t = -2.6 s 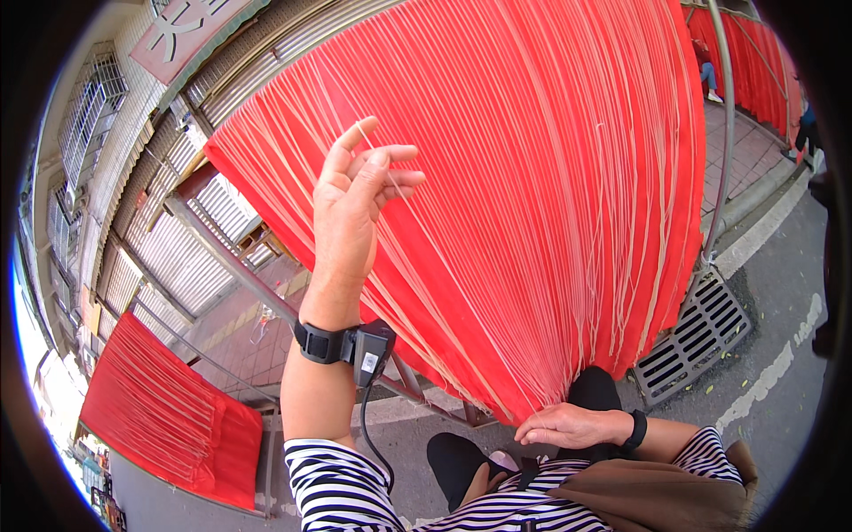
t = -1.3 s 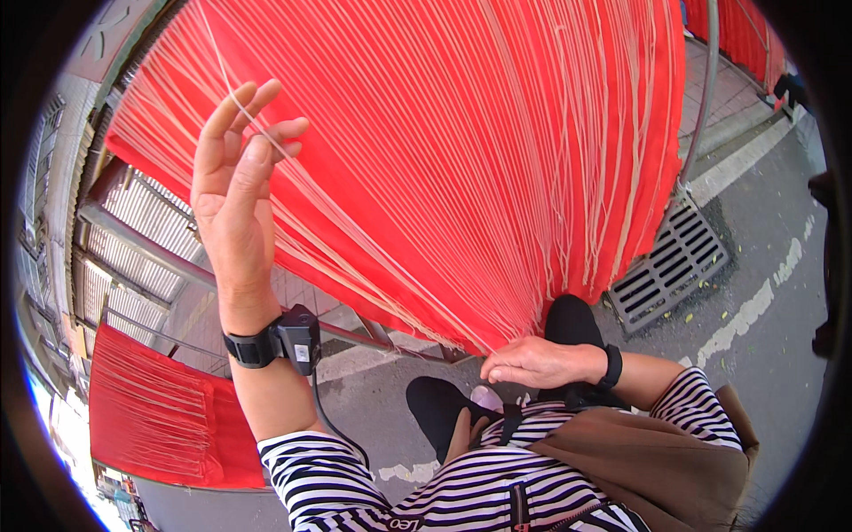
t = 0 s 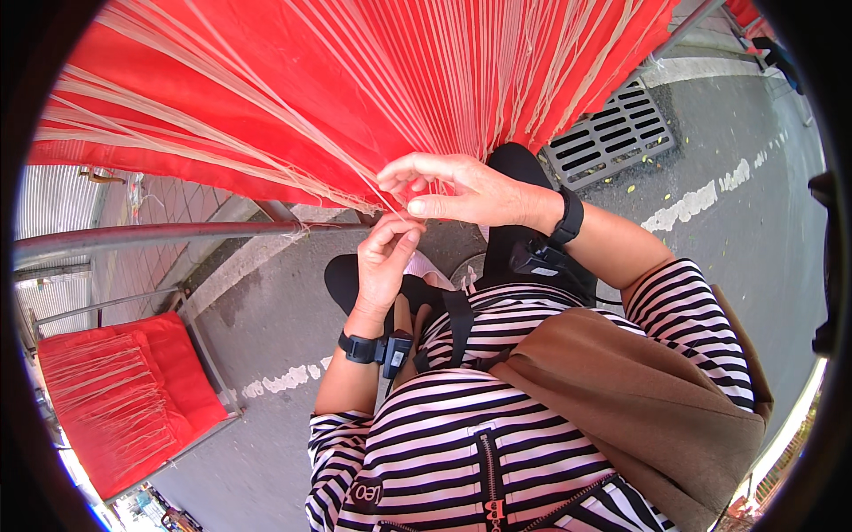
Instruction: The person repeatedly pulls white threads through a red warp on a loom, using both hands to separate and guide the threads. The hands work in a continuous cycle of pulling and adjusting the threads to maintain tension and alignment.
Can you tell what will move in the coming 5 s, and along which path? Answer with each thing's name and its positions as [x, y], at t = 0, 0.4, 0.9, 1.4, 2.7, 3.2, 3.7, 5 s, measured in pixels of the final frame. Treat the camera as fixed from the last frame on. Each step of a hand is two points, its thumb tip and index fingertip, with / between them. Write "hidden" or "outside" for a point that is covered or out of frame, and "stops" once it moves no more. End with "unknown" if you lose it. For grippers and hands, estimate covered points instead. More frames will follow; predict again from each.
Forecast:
thin white thread: [313, 133] [322, 143] [293, 140] [309, 143] [284, 95] hidden hidden hidden
left hand: [419, 234]/[423, 229] [417, 248]/[424, 245] [400, 287]/[407, 283] [351, 337]/[360, 333] [378, 181]/[379, 177] [382, 184]/[380, 179] [391, 169]/[378, 162] [404, 159]/[412, 170]
right hand: [410, 208]/[383, 184] [417, 156]/[394, 135] [429, 118]/[412, 103] [429, 120]/[414, 107] [408, 146]/[412, 119] [404, 135]/[406, 120] [406, 151]/[406, 140] [421, 152]/[424, 145]

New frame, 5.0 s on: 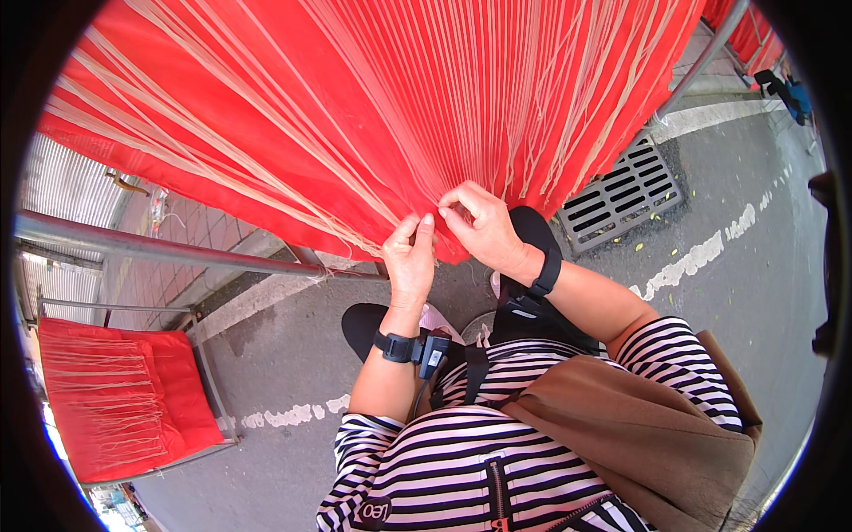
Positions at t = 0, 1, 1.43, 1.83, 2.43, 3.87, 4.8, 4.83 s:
thin white thread: [393, 146] [409, 200] [403, 192] [397, 207] [372, 200] [258, 77] [84, 163] [106, 159]
left hand: [429, 217]/[434, 228] [412, 285]/[415, 271] [438, 292]/[448, 285] [428, 298]/[439, 294] [417, 339]/[428, 338] [252, 190]/[318, 137] unknown
right hand: [444, 212]/[448, 206] [440, 315]/[440, 309] [424, 270]/[417, 269] [430, 246]/[413, 242] [442, 209]/[431, 204] [399, 403]/[362, 414] [389, 408]/[363, 410] [389, 394]/[365, 397]

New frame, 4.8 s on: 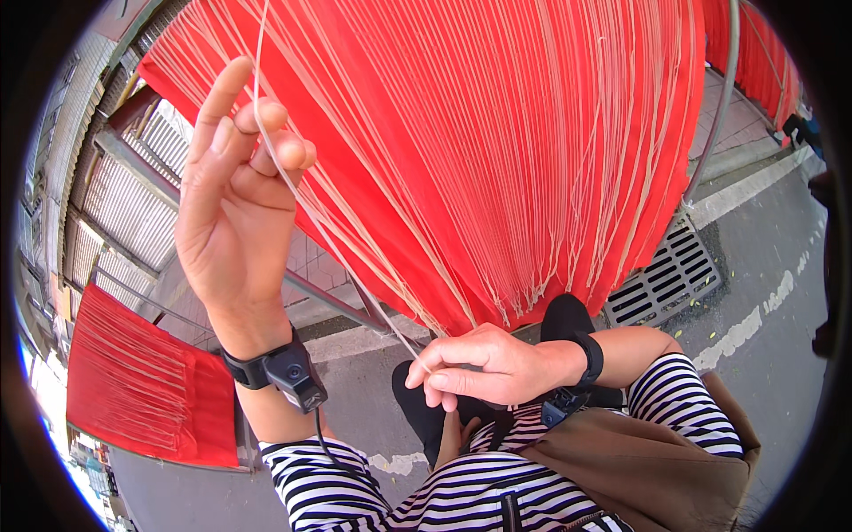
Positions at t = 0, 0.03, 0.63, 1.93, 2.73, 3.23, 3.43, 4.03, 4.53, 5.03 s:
thin white thread: [290, 184] [302, 188] [411, 238] hidden hidden hidden hidden hidden hidden hidden
thin white thread: hidden hidden hidden hidden hidden [461, 243] [466, 246] [465, 257] [469, 264] [479, 289]
left hand: [199, 144]/[241, 62] [224, 153]/[262, 76] [367, 339]/[376, 308] [485, 293]/[474, 289] [480, 300]/[476, 298] [488, 290]/[481, 286] [488, 294]/[484, 290] [487, 303]/[485, 302] [485, 319]/[483, 316] [489, 348]/[490, 347]
right hand: [436, 382]/[416, 387] [437, 377]/[419, 382] [457, 327]/[446, 313] [507, 326]/[505, 323] [503, 307]/[500, 297] [496, 296]/[493, 283] [497, 294]/[495, 288] [497, 304]/[495, 299] [498, 310]/[497, 301] [504, 308]/[502, 304]

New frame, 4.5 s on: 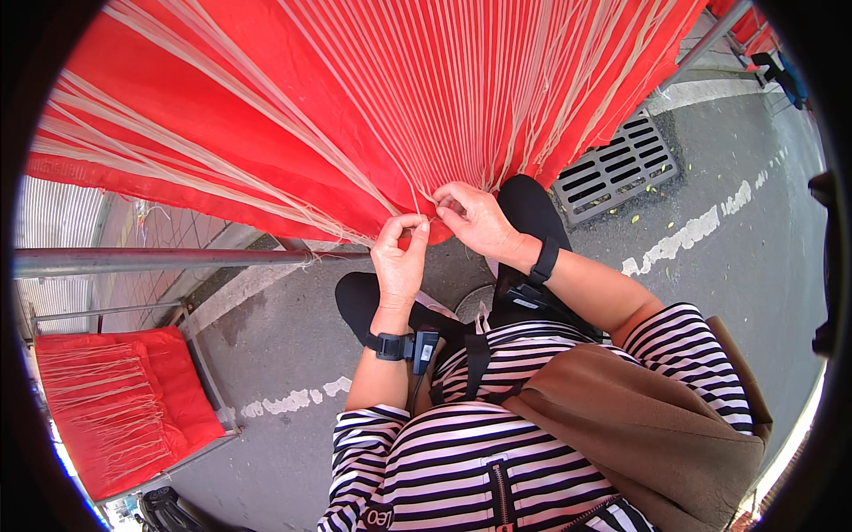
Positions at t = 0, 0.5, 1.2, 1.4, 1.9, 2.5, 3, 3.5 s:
thin white thread: [393, 157] [413, 192] [411, 205] [410, 189] [407, 178] [403, 162] [331, 111] [278, 37]
left hand: [425, 226]/[422, 222] [439, 272]/[440, 270] [412, 271]/[415, 273] [416, 279]/[417, 280] [427, 319]/[427, 318] [442, 309]/[447, 290] [369, 231]/[415, 210] [384, 284]/[414, 255]
right hand: [440, 212]/[438, 200] [451, 216]/[448, 210] [456, 247]/[436, 239] [462, 219]/[441, 211] [451, 217]/[437, 214] [448, 294]/[434, 308] [445, 354]/[437, 356] [448, 359]/[438, 360]

